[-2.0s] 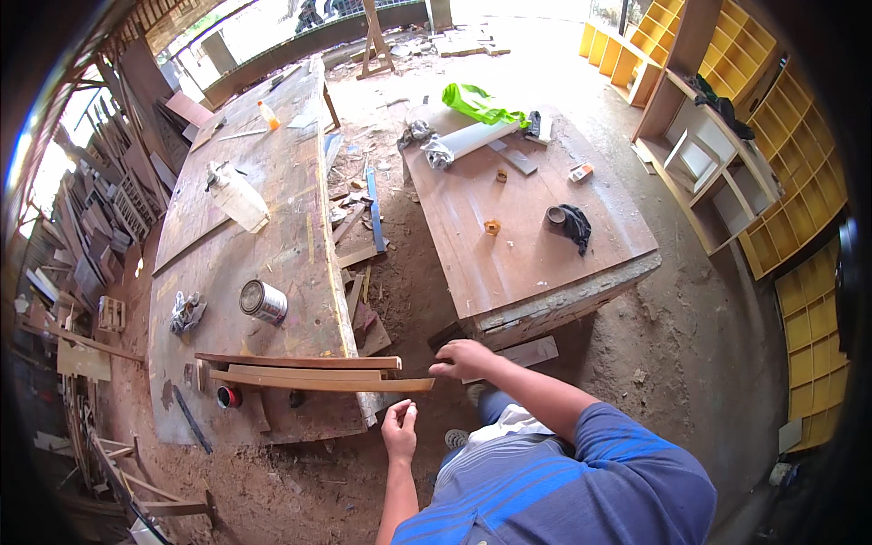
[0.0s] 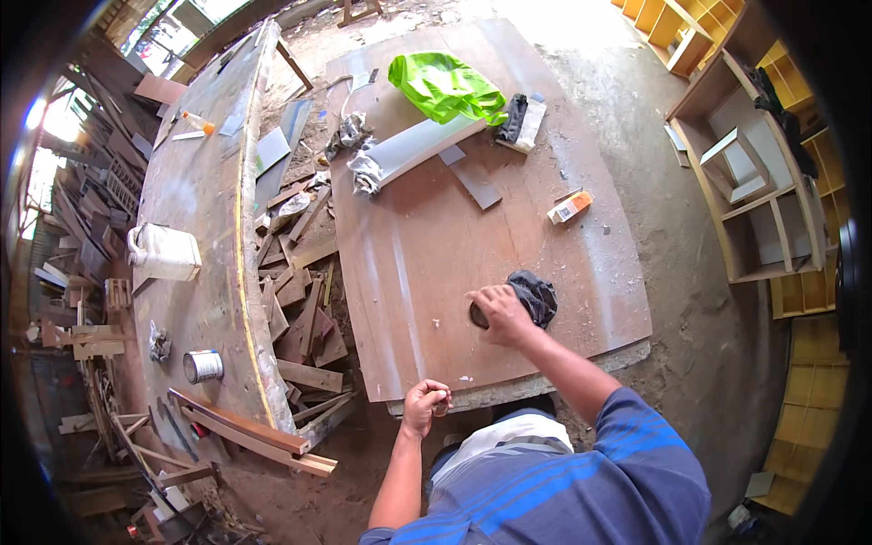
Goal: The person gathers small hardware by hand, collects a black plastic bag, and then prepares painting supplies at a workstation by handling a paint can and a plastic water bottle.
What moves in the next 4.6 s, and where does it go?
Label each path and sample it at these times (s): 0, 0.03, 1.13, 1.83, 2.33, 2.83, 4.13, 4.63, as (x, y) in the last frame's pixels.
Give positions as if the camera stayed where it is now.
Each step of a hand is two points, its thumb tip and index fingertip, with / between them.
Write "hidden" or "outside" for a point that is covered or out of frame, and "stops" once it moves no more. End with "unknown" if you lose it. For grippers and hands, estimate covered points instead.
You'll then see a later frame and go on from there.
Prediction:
small round tin can: (481, 313) (469, 328) (435, 407) (432, 419) (452, 443) (496, 509) (676, 285) (604, 199)
black plastic bag: (534, 296) (534, 296) (534, 296) (534, 296) (534, 296) (526, 307) (704, 211) (616, 105)
small amber plastic cup: (440, 405) (439, 407) (435, 437) (436, 448) (457, 468) (508, 520) (674, 314) (619, 227)
left hand: (441, 390)/(441, 387) (443, 388)/(443, 385) (436, 421)/(435, 410) (437, 429)/(437, 418) (453, 448)/(452, 436) (498, 503)/(495, 493) (658, 299)/(651, 297) (600, 217)/(590, 216)
right hand: (486, 326)/(472, 297) (479, 336)/(466, 306) (571, 218)/(571, 204) (582, 234)/(581, 230) (568, 252)/(574, 247) (536, 300)/(539, 289) (698, 208)/(689, 201) (602, 104)/(595, 108)

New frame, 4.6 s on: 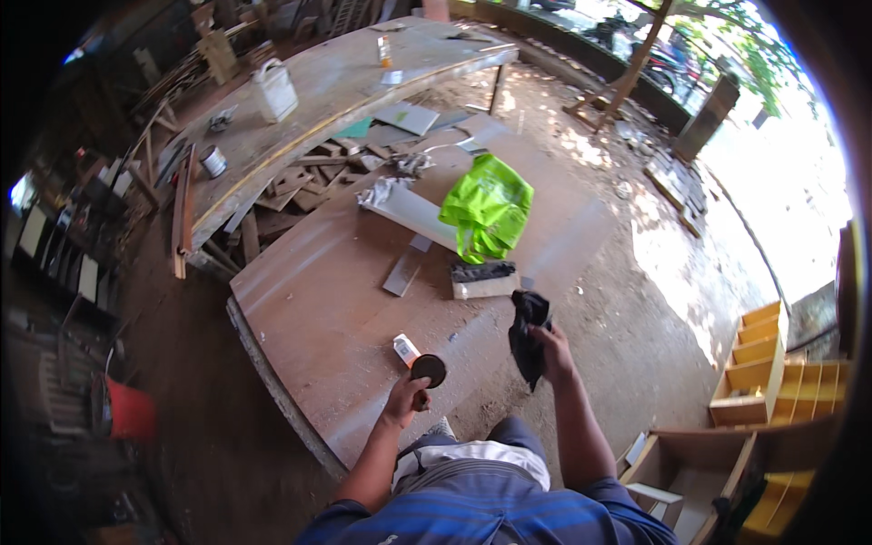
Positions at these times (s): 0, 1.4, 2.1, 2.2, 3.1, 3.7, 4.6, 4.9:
small round tin can: (428, 371) (465, 335) (401, 454) (382, 492) outside (112, 468) (88, 341) (80, 305)
black plastic bag: (527, 335) (410, 178) (382, 289) (347, 363) (166, 495) (126, 420) (88, 302) (86, 269)
stained grey-white rags: (373, 195) (395, 167) (341, 309) (316, 384) (158, 498) (119, 416) (86, 302) (85, 270)
small amber plastic cup: (421, 401) (484, 352) hidden hidden outside (125, 482) (93, 351) (82, 315)
left hand: (425, 381)/(427, 375) (470, 341)/(469, 341) (407, 465)/(410, 456) (387, 501)/(387, 492) outside (114, 474)/(119, 474) (88, 344)/(91, 343) (79, 309)/(81, 307)
right hand: (530, 326)/(524, 323) (407, 178)/(406, 171) (377, 303)/(365, 302) (347, 372)/(336, 368) (167, 493)/(164, 489) (128, 414)/(128, 404) (93, 303)/(94, 297) (92, 273)/(93, 267)

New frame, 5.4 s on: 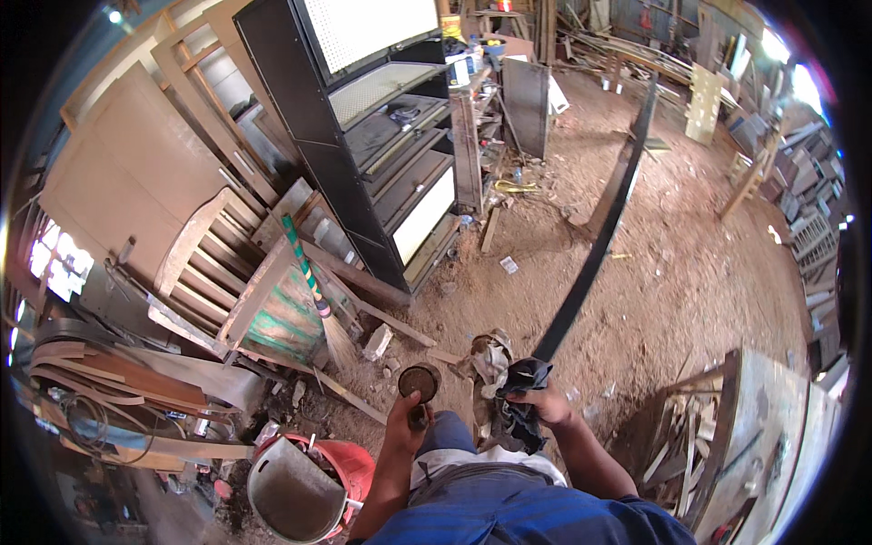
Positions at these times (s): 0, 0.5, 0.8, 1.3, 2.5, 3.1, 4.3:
small round tin can: (418, 383) (459, 252) (515, 226) (539, 200) (527, 114) (499, 110) (497, 93)
black plastic bag: (523, 398) (542, 318) (562, 299) (584, 231) (570, 108) (512, 93) hidden
stained grey-white rags: (489, 365) (530, 282) (556, 269) (564, 211) (552, 103) (504, 85) hidden
small amber plastic cup: (418, 416) (444, 276) (496, 246) (524, 216) (525, 123) (501, 115) (505, 98)
left hand: (410, 393)/(416, 389) (456, 257)/(461, 259) (506, 231)/(511, 235) (533, 201)/(534, 213) (520, 114)/(531, 119) (496, 108)/(503, 113) (497, 91)/(498, 100)
right hand: (509, 400)/(505, 375) (535, 314)/(545, 302) (552, 292)/(563, 283) (566, 225)/(575, 218) (566, 105)/(561, 105) (508, 91)/(507, 90) (508, 86)/(507, 88)

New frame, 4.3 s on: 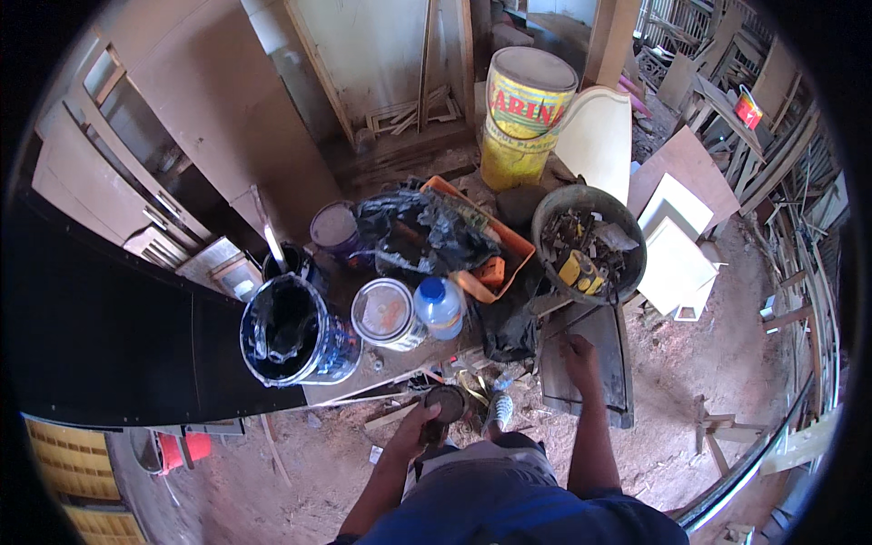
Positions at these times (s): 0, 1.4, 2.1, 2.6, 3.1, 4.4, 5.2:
small round tin can: (443, 403) (376, 358) (376, 358) (376, 358) hidden hidden hidden
small amber plastic cup: (433, 432) (376, 416) (488, 378) (357, 456) (248, 501) (178, 525) hidden
left hand: (437, 407)/(452, 400) (338, 398)/(371, 391) (425, 398)/(447, 381) (352, 456)/(368, 438) (270, 528)/(274, 515) outside outside
right hand: (564, 342)/(565, 338) (388, 392)/(391, 358) (474, 401)/(476, 364) (366, 473)/(336, 442) (258, 512)/(243, 499) (183, 531)/(177, 527) (148, 459)/(149, 451)

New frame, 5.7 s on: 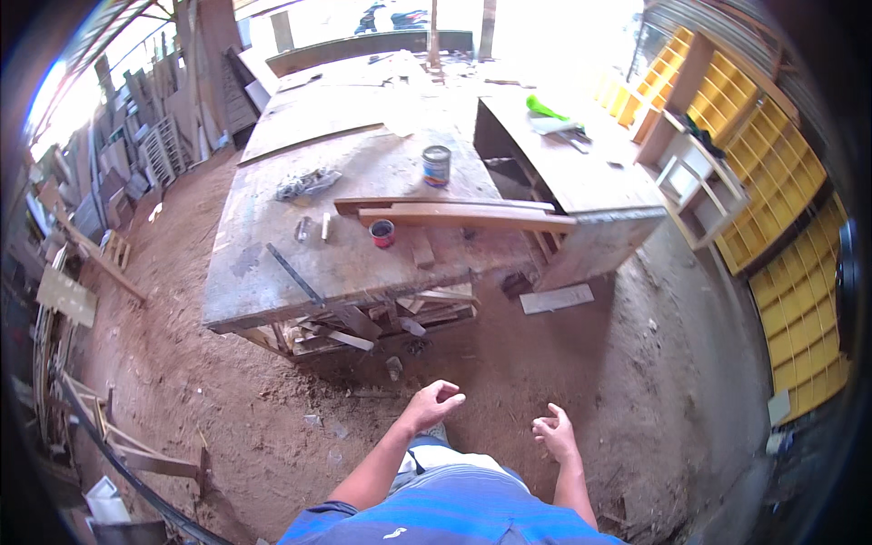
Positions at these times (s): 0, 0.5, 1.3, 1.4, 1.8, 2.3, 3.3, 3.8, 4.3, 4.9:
white and blue paint can with dirty lid: (436, 166) (436, 166) (445, 166) (448, 164) (508, 193) (627, 305) (758, 396) (784, 419) (789, 464) hidden
left hand: (459, 399)/(452, 392) (408, 337)/(399, 340) (367, 258)/(363, 259) (373, 254)/(370, 255) (488, 205)/(482, 210) (608, 298)/(607, 307) (756, 382)/(746, 394) (771, 411)/(776, 415) (785, 457)/(785, 469) unknown
right hand: (537, 422)/(552, 404) (470, 210)/(484, 192) (444, 179)/(464, 163) (447, 180)/(468, 164) (495, 203)/(527, 188) (613, 310)/(654, 300) (756, 385)/(767, 406) (787, 408)/(794, 426) (791, 454)/(793, 470) unknown

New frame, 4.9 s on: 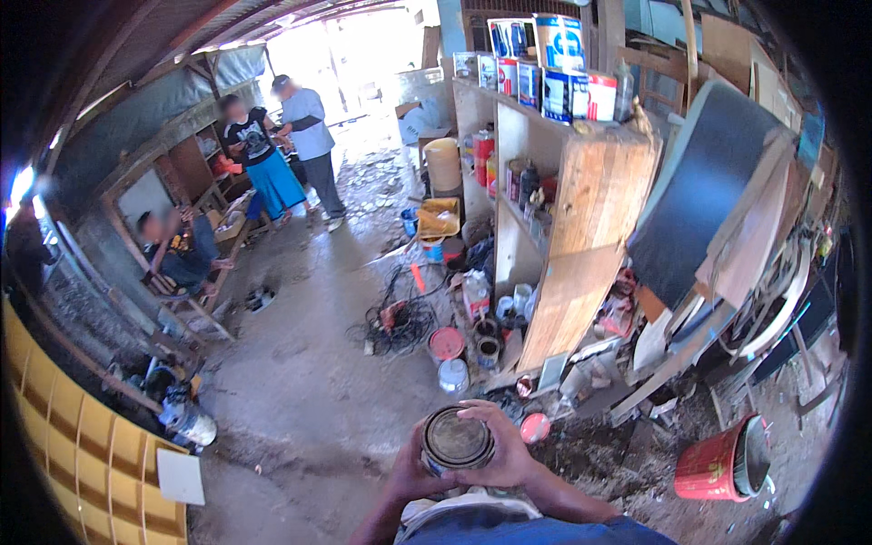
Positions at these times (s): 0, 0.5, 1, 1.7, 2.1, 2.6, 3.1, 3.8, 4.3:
white and blue paint can with dirty lid: (456, 440) (456, 280) (486, 222) (480, 197) (478, 207) (514, 146) (511, 184) (517, 225) (503, 215)
red and white can with gold rim: (516, 178) (516, 178) (516, 178) (516, 178) (516, 178) (516, 178) (516, 178) (516, 178) (550, 174)
left hand: (464, 475)/(438, 418) (447, 305)/(457, 267) (468, 248)/(487, 211) (471, 225)/(482, 187) (468, 230)/(484, 194) (504, 196)/(502, 169) (519, 222)/(518, 212) (523, 213)/(527, 201) (541, 195)/(555, 187)
right hand: (455, 474)/(466, 415) (439, 295)/(475, 256) (451, 226)/(519, 212) (455, 203)/(508, 182) (458, 209)/(497, 192) (504, 152)/(535, 136) (496, 191)/(534, 179) (503, 230)/(538, 223) (488, 221)/(519, 213)

